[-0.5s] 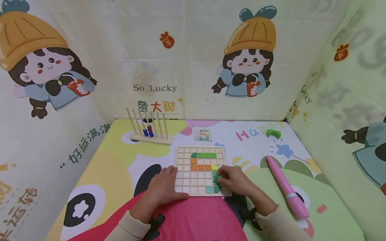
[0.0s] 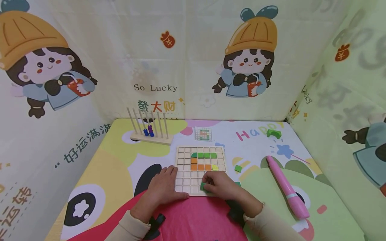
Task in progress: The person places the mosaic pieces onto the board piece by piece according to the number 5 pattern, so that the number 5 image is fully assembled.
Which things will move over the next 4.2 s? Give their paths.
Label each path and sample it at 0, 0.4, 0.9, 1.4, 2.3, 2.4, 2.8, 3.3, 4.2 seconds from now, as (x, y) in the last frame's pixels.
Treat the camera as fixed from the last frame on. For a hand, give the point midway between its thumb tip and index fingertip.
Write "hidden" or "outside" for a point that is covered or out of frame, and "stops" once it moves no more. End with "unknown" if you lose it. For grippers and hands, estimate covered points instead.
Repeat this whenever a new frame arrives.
dark green quarter-circle mosaic tile: (238, 184) (238, 184) (238, 184) (238, 184) (238, 184) (237, 184) (237, 184) (225, 181) (194, 188)
right hand: (204, 188) (202, 190) (202, 191) (211, 186) (238, 188) (238, 188) (238, 188) (226, 184) (194, 190)

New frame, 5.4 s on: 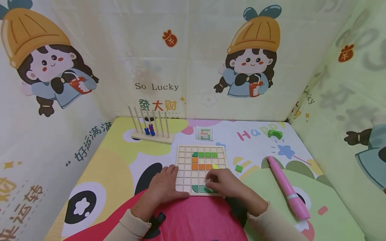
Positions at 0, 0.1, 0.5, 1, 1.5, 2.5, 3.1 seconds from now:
bright green square mosaic tile: (239, 169) (239, 169) (239, 168) (239, 168) (238, 168) (205, 175) (195, 180)
right hand: (206, 186) (210, 184) (231, 172) (240, 172) (240, 171) (205, 177) (195, 181)

